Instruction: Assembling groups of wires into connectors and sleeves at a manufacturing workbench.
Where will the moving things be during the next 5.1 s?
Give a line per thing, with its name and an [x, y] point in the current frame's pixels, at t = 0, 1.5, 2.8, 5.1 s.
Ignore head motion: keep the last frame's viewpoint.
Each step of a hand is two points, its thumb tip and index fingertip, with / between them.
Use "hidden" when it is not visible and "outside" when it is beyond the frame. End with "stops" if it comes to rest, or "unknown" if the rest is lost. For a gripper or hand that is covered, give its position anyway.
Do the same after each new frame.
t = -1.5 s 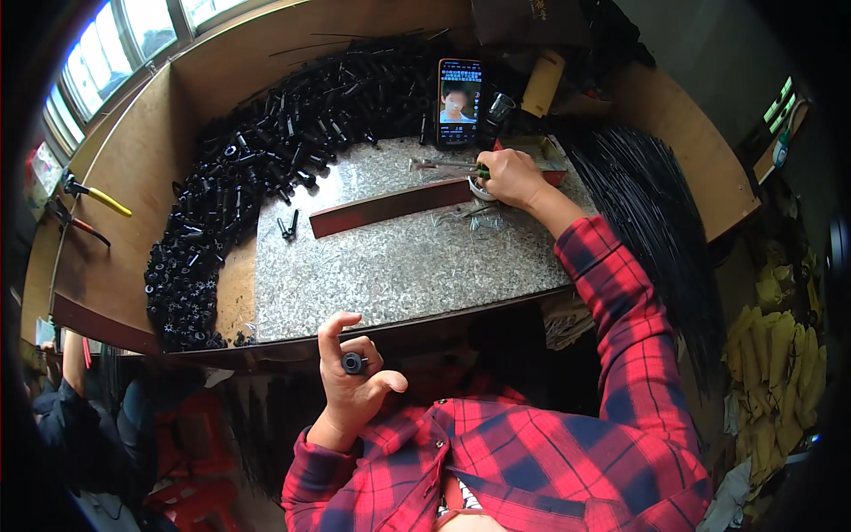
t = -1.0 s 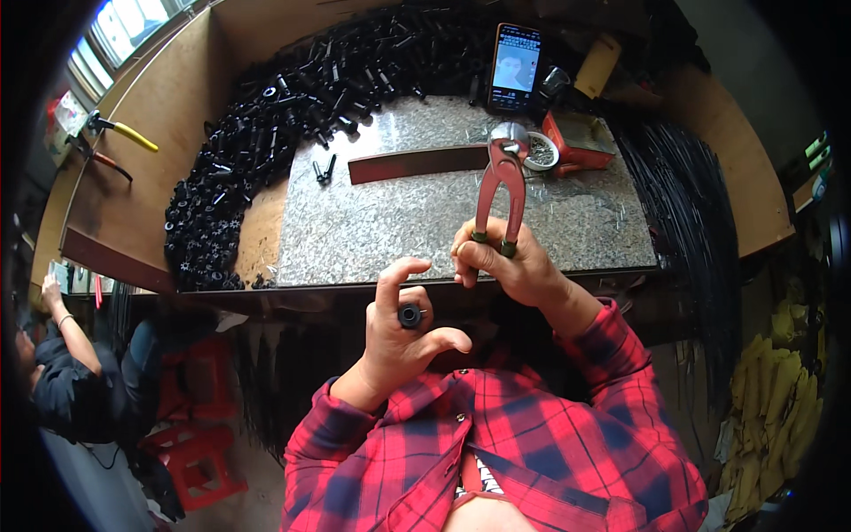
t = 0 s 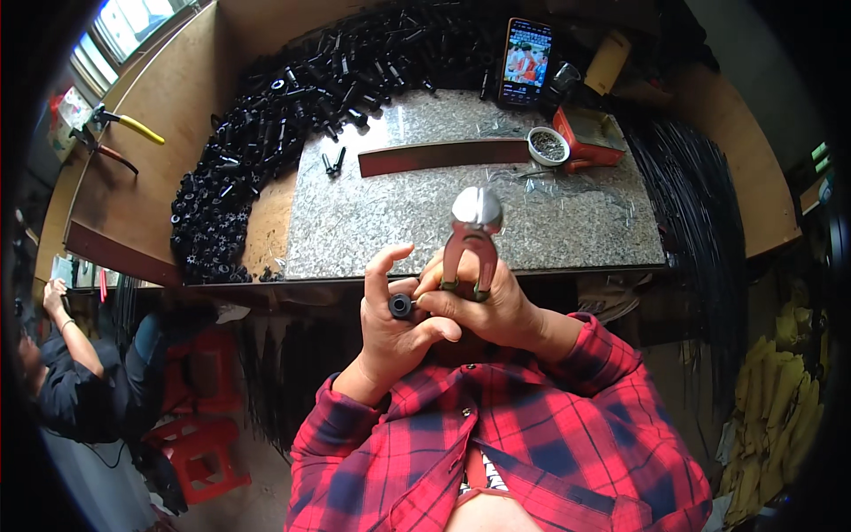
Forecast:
green-handled pincers: [472, 242] [380, 245] [435, 308] [599, 230]
rib assembly with black plastic hub: [400, 306] [332, 314] [359, 311] hidden
left hand: [461, 335]/[402, 247] [387, 343]/[338, 254] [427, 321]/[372, 259] [286, 317]/[281, 304]
right hand: [426, 302]/[425, 294] [408, 326]/[407, 286] [494, 311]/[446, 269] [664, 204]/[670, 202]

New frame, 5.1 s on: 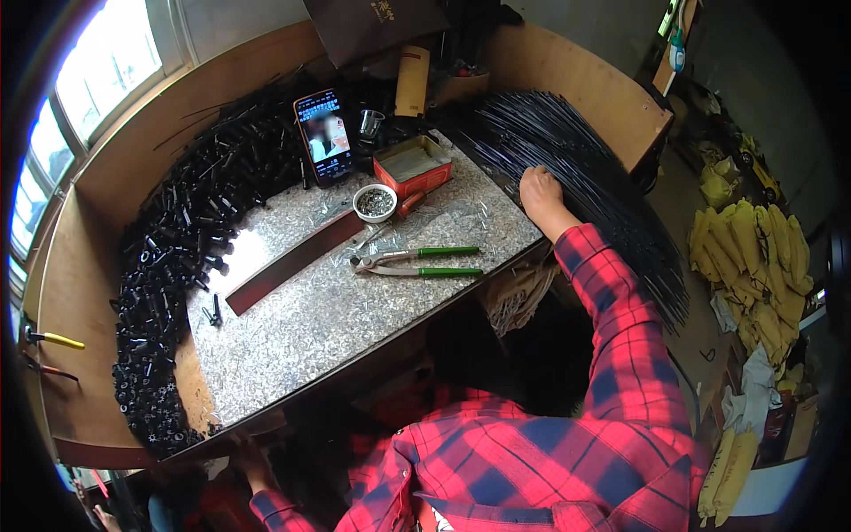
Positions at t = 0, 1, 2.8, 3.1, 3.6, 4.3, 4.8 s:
bunch of thin black ribs: hidden [561, 132] [296, 234] [284, 267] [268, 276] [249, 299] [260, 333]
left hand: [259, 443]/[250, 434] [324, 397]/[307, 388] [298, 366]/[272, 334] [208, 382]/[224, 273] [98, 450]/[82, 329] [300, 352]/[211, 268] [274, 323]/[225, 279]
right hand: [532, 182]/[537, 177] [565, 149]/[580, 150] [365, 175]/[397, 202] [337, 223]/[369, 245] [332, 236]/[364, 267] [286, 327]/[303, 316] [303, 373]/[283, 328]

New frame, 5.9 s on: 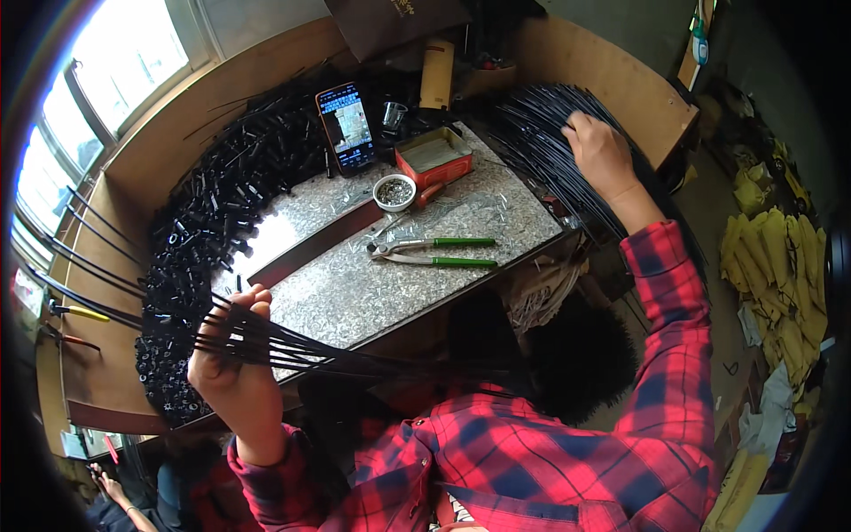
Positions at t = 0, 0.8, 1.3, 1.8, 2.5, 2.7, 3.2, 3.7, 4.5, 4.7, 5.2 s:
bunch of thin black ribs: [259, 343] [235, 329] [243, 310] [281, 271] [338, 286] [339, 290] [341, 289] [332, 286] stops
left hand: [261, 308]/[250, 295] [247, 319]/[235, 280] [243, 286]/[235, 257] [281, 254]/[283, 234] [386, 359]/[365, 304] [380, 357]/[364, 307] [386, 360]/[349, 295] [386, 353]/[349, 292] stops
right hand: [565, 132]/[573, 131] [337, 363]/[322, 339] [367, 360]/[381, 390] [382, 341]/[395, 350] [397, 345]/[389, 331] [406, 351]/[395, 332] [418, 366]/[403, 347] [421, 379]/[404, 362] [444, 164]/[439, 157] [445, 163]/[442, 157] [397, 162]/[377, 159]

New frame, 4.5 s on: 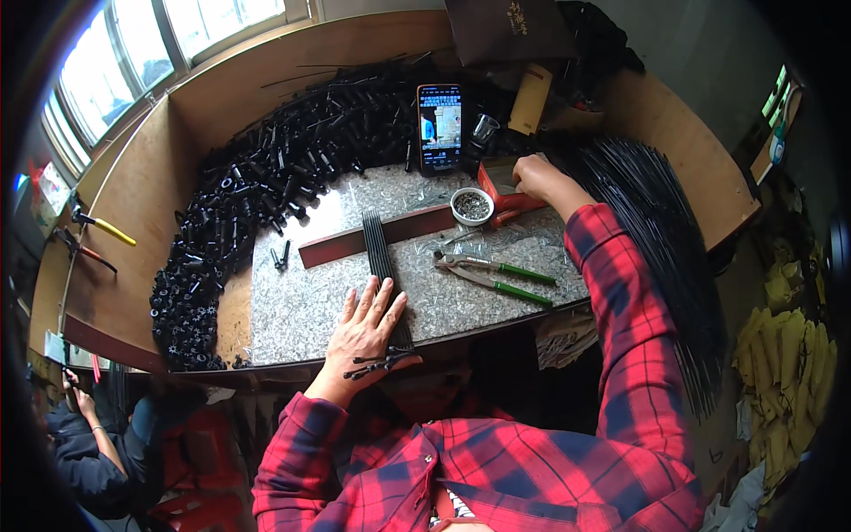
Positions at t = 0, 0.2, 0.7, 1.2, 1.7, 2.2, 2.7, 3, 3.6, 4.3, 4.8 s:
left hand: [418, 360]/[402, 294] [417, 359]/[401, 294] [418, 358]/[398, 291] [418, 357]/[399, 291] [420, 357]/[400, 291] [420, 357]/[399, 291] [419, 356]/[400, 291] [416, 355]/[400, 292] [384, 331]/[401, 291] [389, 335]/[399, 290] [407, 338]/[404, 291]
right hand: [521, 190]/[517, 181] [521, 189]/[520, 182] [482, 176]/[464, 167] [420, 214]/[403, 210] [421, 212]/[405, 208] [420, 213]/[403, 207] [415, 213]/[400, 209] [418, 208]/[409, 207] [414, 208]/[402, 207] [411, 212]/[404, 213] [393, 212]/[394, 212]

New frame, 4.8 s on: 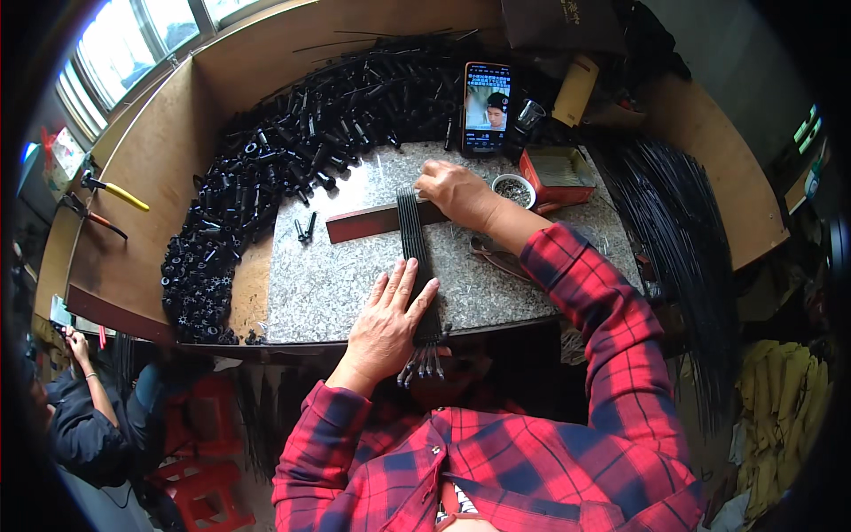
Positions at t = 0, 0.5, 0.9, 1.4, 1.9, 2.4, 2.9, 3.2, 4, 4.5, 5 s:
right hand: [426, 193]/[427, 192] [555, 171]/[554, 166] [567, 169]/[562, 164] [465, 184]/[451, 180] [451, 192]/[445, 190] [449, 191]/[446, 191] [444, 192]/[441, 191] [449, 189]/[445, 189] [448, 190]/[443, 190] [447, 190]/[441, 191] [445, 189]/[430, 187]

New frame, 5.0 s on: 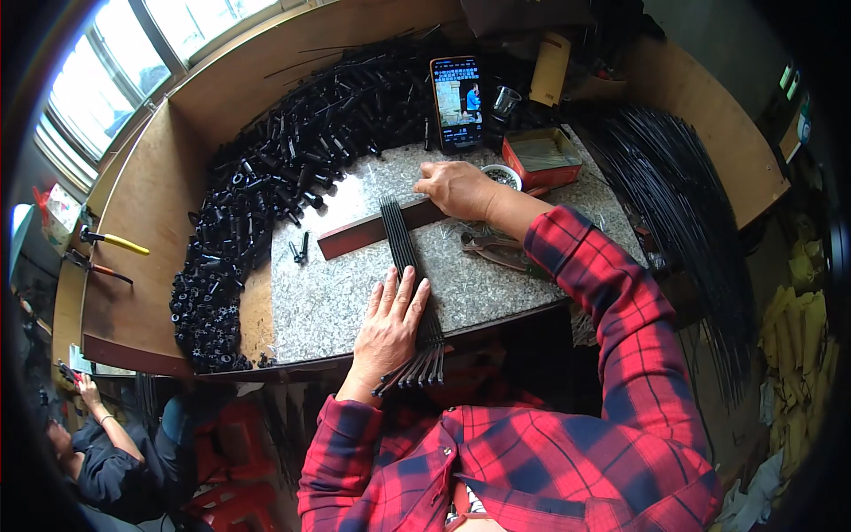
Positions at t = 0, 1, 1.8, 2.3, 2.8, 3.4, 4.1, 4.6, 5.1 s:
bunch of thin black ribs: hidden [404, 267] [406, 265] [413, 302] [409, 320] stops
short thin metal wire: hidden hidden hidden hidden [445, 308] [453, 296] [455, 333] [446, 330] [445, 339]
right hand: [434, 189]/[419, 189] [454, 160]/[439, 159] [545, 154]/[548, 146] [512, 272]/[496, 256] [515, 309]/[470, 299] [516, 307]/[489, 300] [504, 327]/[483, 320] [493, 329]/[467, 315] [496, 349]/[471, 330]

